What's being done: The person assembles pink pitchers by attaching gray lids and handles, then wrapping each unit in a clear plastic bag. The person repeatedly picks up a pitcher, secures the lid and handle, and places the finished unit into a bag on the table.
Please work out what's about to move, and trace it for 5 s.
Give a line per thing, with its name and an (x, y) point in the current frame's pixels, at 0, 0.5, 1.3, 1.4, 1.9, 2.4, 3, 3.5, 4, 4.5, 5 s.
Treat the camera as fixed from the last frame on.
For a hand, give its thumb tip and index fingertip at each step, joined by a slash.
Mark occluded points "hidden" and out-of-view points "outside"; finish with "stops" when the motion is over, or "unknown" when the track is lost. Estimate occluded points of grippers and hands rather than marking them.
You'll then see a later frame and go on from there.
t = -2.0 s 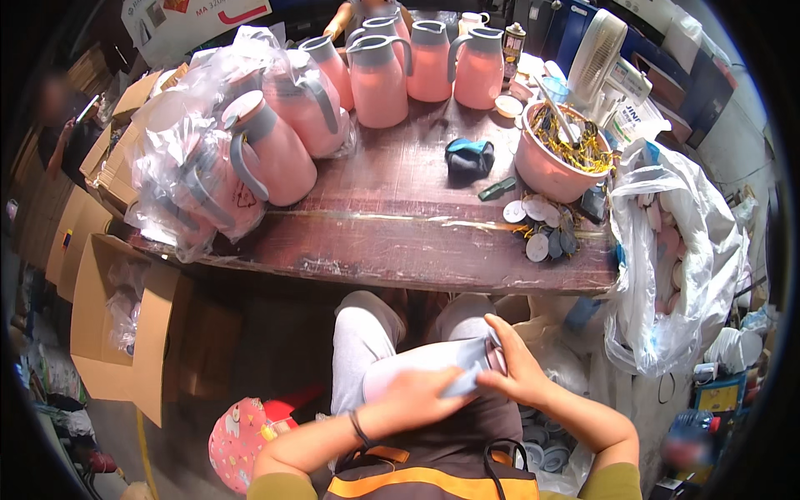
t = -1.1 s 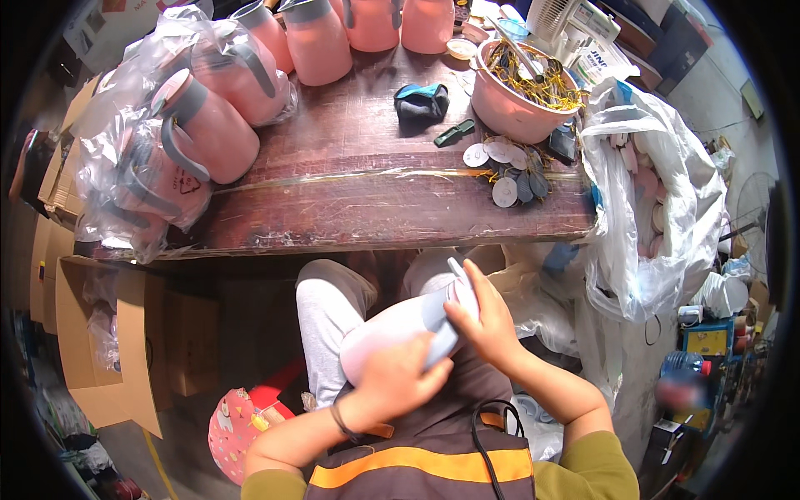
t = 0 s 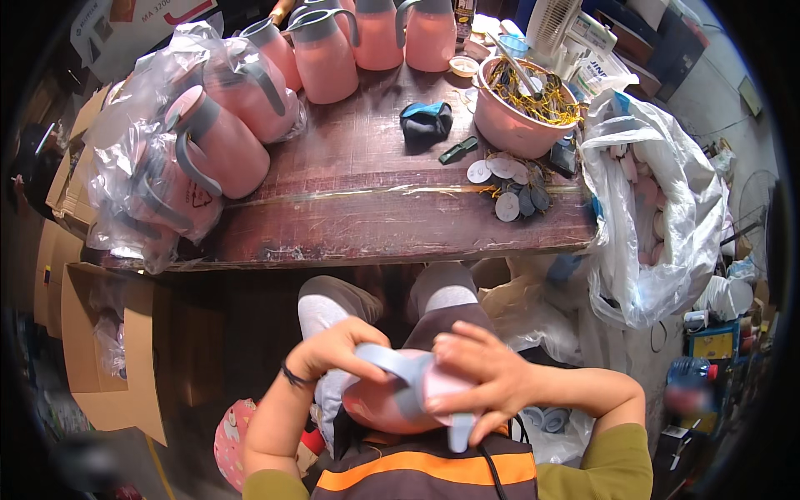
pink pitcher with gray handle: (394, 392) (388, 391) (400, 320) (397, 320) (396, 319) (401, 319) (401, 320) (400, 326) (403, 333) (376, 336) (397, 377)
pink lid with gray lever: (450, 390) (455, 385) (394, 251) (390, 250) (387, 248) (394, 246) (395, 246) (393, 248) (390, 261) (360, 314) (386, 355)
round black tag with gold string: hidden hidden hidden hidden (502, 191) (444, 274) (439, 296) (400, 305) (334, 279) (341, 301) (361, 349)
left hand: (385, 383)/(385, 370) (397, 382)/(393, 376) (403, 334)/(396, 315) (403, 322)/(396, 303) (373, 311)/(388, 305) (396, 323)/(401, 294) (366, 313)/(379, 311) (394, 329)/(394, 287) (339, 286)/(335, 277) (351, 299)/(354, 288) (367, 347)/(369, 330)
right hand: (472, 445)/(432, 401) (464, 439)/(431, 383) (489, 178)/(498, 160) (498, 173)/(505, 163) (504, 199)/(497, 193) (441, 283)/(433, 274) (441, 300)/(433, 295) (409, 309)/(412, 295) (432, 326)/(423, 313) (429, 360)/(421, 354) (432, 381)/(441, 357)

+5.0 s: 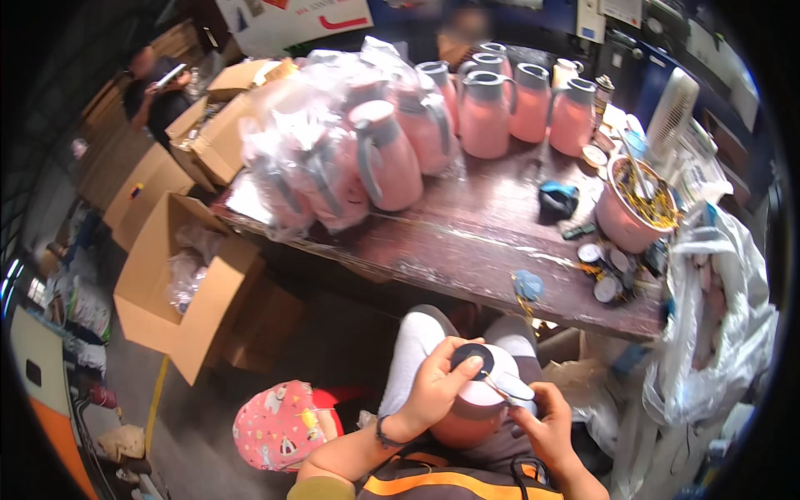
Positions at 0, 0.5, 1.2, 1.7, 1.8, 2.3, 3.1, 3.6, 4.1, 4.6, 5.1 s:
pink pitcher with gray handle: (472, 403) (437, 306) (373, 173) stops
pink lid with gray lever: (488, 372) (426, 277) (358, 128) stops
pink pitcher with gray handle: (484, 116) (484, 116) (484, 116) (505, 133) (505, 171) (466, 401) (463, 397) (491, 371) (490, 350) (487, 342) (485, 341)
round gray base cap: hidden hidden hidden hidden hidden hidden hidden (600, 368) (567, 346) (568, 331) (570, 333)
left hand: (478, 361)/(482, 349) (376, 337)/(364, 316) (398, 249)/(400, 231) (402, 247)/(398, 225) (400, 241)/(394, 223) (486, 385)/(460, 366) (490, 343)/(468, 345) (447, 337)/(466, 344) (420, 351)/(431, 330) (403, 346)/(419, 321) (396, 336)/(422, 320)
right hand: (510, 408)/(523, 391) (462, 314)/(481, 288) (483, 145)/(485, 125) (523, 137)/(529, 130) (555, 181)/(560, 173) (548, 407)/(553, 397) (541, 433)/(547, 427) (586, 407)/(600, 396) (565, 387)/(557, 383) (579, 369)/(562, 348) (576, 376)/(561, 354)

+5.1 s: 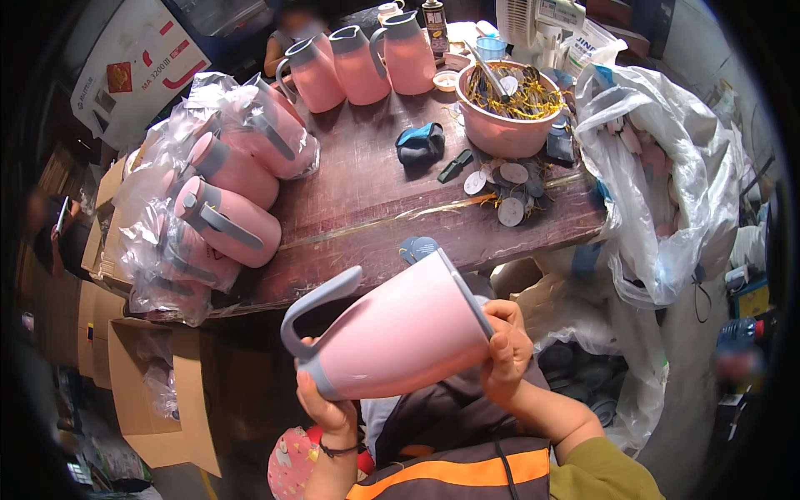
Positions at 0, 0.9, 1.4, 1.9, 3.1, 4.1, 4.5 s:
pink pitcher with gray handle: (398, 331) (390, 364) (414, 314) (411, 376) (435, 372) (396, 372) (392, 414)
round gray base cap: (468, 295) (438, 364) (487, 303) hidden hidden hidden hidden
pink lid with gray lever: hidden hidden hidden hidden (487, 357) (450, 328) (435, 417)
left hand: (297, 373)/(321, 343) (320, 345)/(346, 342) (331, 372)/(328, 334) (357, 369)/(352, 357) (446, 391)/(441, 375) (470, 403)/(454, 390) (382, 406)/(386, 398)
right hand: (494, 342)/(470, 320) (452, 421)/(440, 392) (495, 341)/(489, 303) (639, 177)/(635, 171) (480, 385)/(465, 343) (435, 341)/(443, 297) (468, 450)/(424, 432)

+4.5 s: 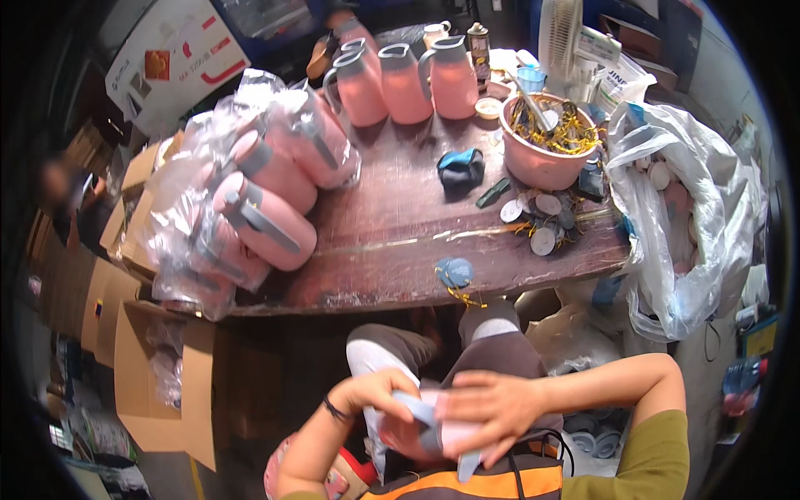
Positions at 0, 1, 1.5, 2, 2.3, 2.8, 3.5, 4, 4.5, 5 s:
pink pitcher with gray handle: (419, 425) (431, 384) (435, 370) (440, 354) (446, 356) (443, 355) (439, 356) (444, 360) (449, 363) (448, 372)
pink lid with gray lever: (460, 431) (412, 330) (408, 311) (425, 293) (432, 293) (427, 292) (412, 297) (414, 302) (430, 300) (436, 358)
round black tag with gold string: (542, 240) (542, 240) (542, 240) (557, 228) (465, 361) (467, 353) (442, 350) (422, 346) (352, 304) (383, 345)
left hand: (407, 417)/(411, 410) (404, 388)/(403, 386) (405, 367)/(406, 360) (410, 345)/(436, 337) (442, 362)/(449, 337) (402, 359)/(419, 354) (432, 358)/(434, 330) (438, 342)/(435, 335) (373, 301)/(379, 303) (412, 331)/(425, 329)
right hand: (486, 465)/(449, 444) (468, 291)/(460, 280) (549, 232)/(564, 220) (556, 233)/(555, 228) (465, 363)/(457, 353) (477, 341)/(477, 354) (439, 395)/(439, 394) (469, 347)/(466, 352) (462, 357)/(457, 338) (480, 386)/(486, 366)

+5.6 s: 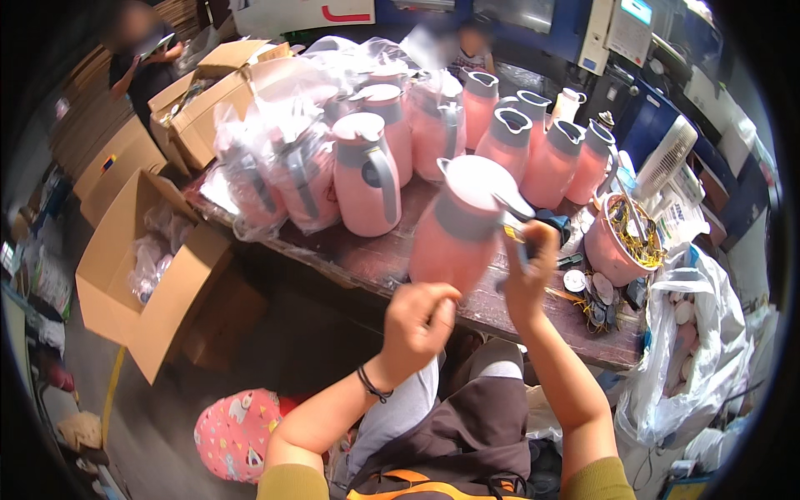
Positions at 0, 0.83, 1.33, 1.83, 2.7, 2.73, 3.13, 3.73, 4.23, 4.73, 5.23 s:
pink pitcher with gray handle: (460, 231) (424, 165) stops
pink lid with gray lever: (481, 182) (424, 116) stops
round black tag with gold string: (459, 240) (418, 161) stops
pink pitcher with gray handle: (504, 142) (506, 227) (456, 431) (457, 384) (513, 397) (514, 397) (509, 392) (513, 371) (488, 395) (525, 399) (517, 411)
pink lid with gray lever: hidden hidden hidden hidden hidden hidden hidden hidden hidden (622, 366) (562, 394)
left hand: (444, 304)/(450, 293) (426, 240)/(422, 226) (472, 359)/(458, 348) (479, 325)/(460, 318) (442, 362)/(459, 362) (441, 366)/(459, 366) (443, 356)/(460, 360) (459, 374)/(489, 334) (469, 377)/(475, 361) (516, 399)/(508, 386) (517, 427)/(512, 410)
right hand: (502, 239)/(517, 230) (560, 225)/(569, 214) (576, 400)/(587, 380) (491, 469)/(487, 468) (569, 431)/(580, 412) (568, 432)/(579, 411) (554, 452)/(557, 430) (565, 390)/(552, 385) (674, 347)/(672, 355) (648, 362)/(642, 360) (546, 411)/(561, 367)

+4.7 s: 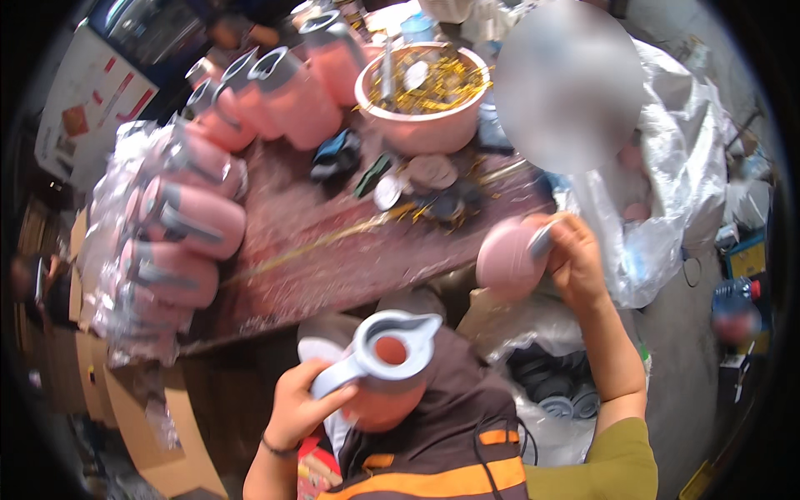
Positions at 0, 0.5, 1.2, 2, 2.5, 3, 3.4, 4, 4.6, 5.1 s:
pink pitcher with gray handle: (388, 372) (364, 401) (356, 394) (332, 437) (327, 395) (345, 387) (355, 387) (339, 401) (344, 414) (357, 426)
pink lid with gray lever: (512, 256) (393, 370) (411, 356) (379, 434) (315, 327) (323, 319) (336, 316) (317, 326) (303, 357) (326, 367)
round pale tag with gold string: hidden hidden hidden (407, 182) (407, 182) (385, 145) (363, 340) (333, 366) (267, 347) (286, 362)
left hand: (353, 391)/(345, 377) (377, 417)/(365, 398) (408, 417)/(399, 397) (338, 412)/(337, 404) (318, 389)/(323, 380) (312, 367)/(335, 363) (358, 382)/(355, 355) (325, 384)/(317, 348) (274, 344)/(270, 336) (292, 359)/(293, 347)
right hand: (554, 227)/(546, 228) (384, 397)/(371, 338) (398, 372)/(391, 323) (403, 476)/(361, 445) (371, 217)/(372, 188) (413, 138)/(416, 138) (378, 347)/(385, 341) (358, 363)/(358, 352) (365, 411)/(358, 390) (392, 404)/(398, 379)

